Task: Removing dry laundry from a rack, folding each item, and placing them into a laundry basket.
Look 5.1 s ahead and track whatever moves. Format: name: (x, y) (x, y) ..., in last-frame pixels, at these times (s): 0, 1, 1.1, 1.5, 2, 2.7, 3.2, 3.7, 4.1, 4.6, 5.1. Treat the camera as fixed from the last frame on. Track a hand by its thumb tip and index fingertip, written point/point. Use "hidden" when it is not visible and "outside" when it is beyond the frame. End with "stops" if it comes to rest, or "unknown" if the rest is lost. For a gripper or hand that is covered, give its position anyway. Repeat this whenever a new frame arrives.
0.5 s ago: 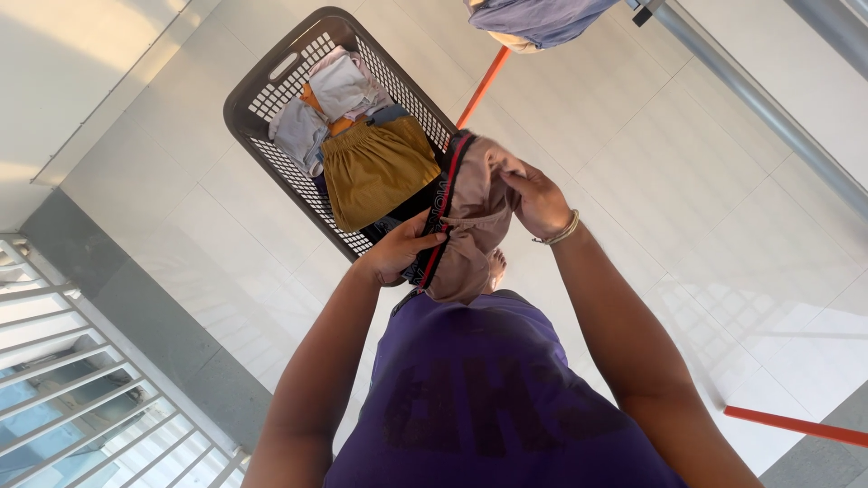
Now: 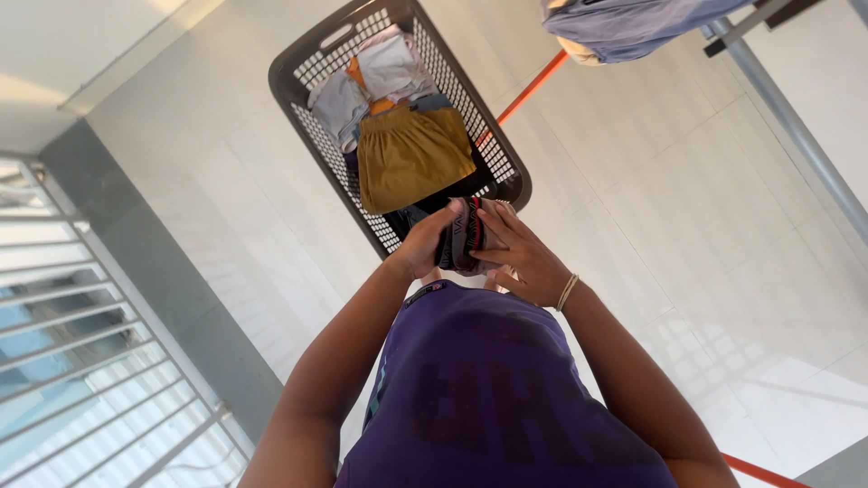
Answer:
pinkish-brown underwear with black and red waistband: (465, 237) (416, 222) (412, 220) (427, 207) (431, 216) stops
purple-gray underwear: (631, 27) (631, 27) (631, 27) (631, 27) (631, 27) (659, 57) (716, 162) (633, 292) (597, 367) (706, 453) (758, 476)
thin wire hanger: hidden hidden hidden hidden hidden (755, 2) (821, 151) (695, 287) (722, 413) outside outside
left hand: (458, 202)/(471, 210) (413, 247)/(412, 238) (416, 249)/(412, 237) (433, 233)/(435, 213) (438, 240)/(434, 227) (432, 249)/(428, 232) (473, 240)/(477, 219) (584, 240)/(617, 208) (690, 310)/(679, 305) outside outside
right hand: (485, 270)/(469, 253) (419, 226)/(429, 219) (422, 225)/(429, 221) (436, 211)/(440, 202) (602, 25)/(629, 13) (689, 46)/(669, 65) (771, 200)/(752, 211) (710, 358)/(686, 369) (732, 457)/(715, 454) outside outside

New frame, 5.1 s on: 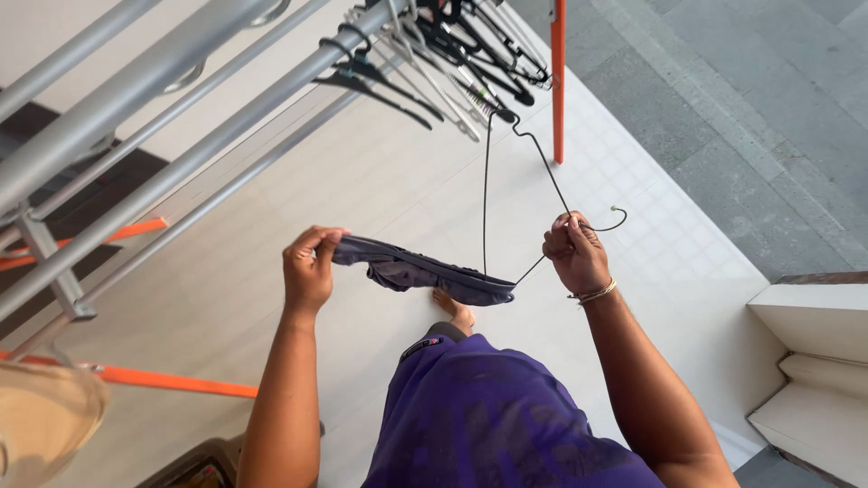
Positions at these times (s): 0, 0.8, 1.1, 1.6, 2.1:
purple-gray underwear: (420, 272) (463, 172) (467, 169) (473, 198) (402, 255)
thin wire hanger: (529, 203) outside outside outside outside
left hand: (338, 230)/(349, 238) (448, 171)/(449, 181) (454, 191)/(461, 199) (455, 202)/(463, 205) (403, 281)/(411, 277)
right hand: (573, 220)/(558, 227) (595, 23)/(589, 12) outside outside (426, 272)/(420, 256)

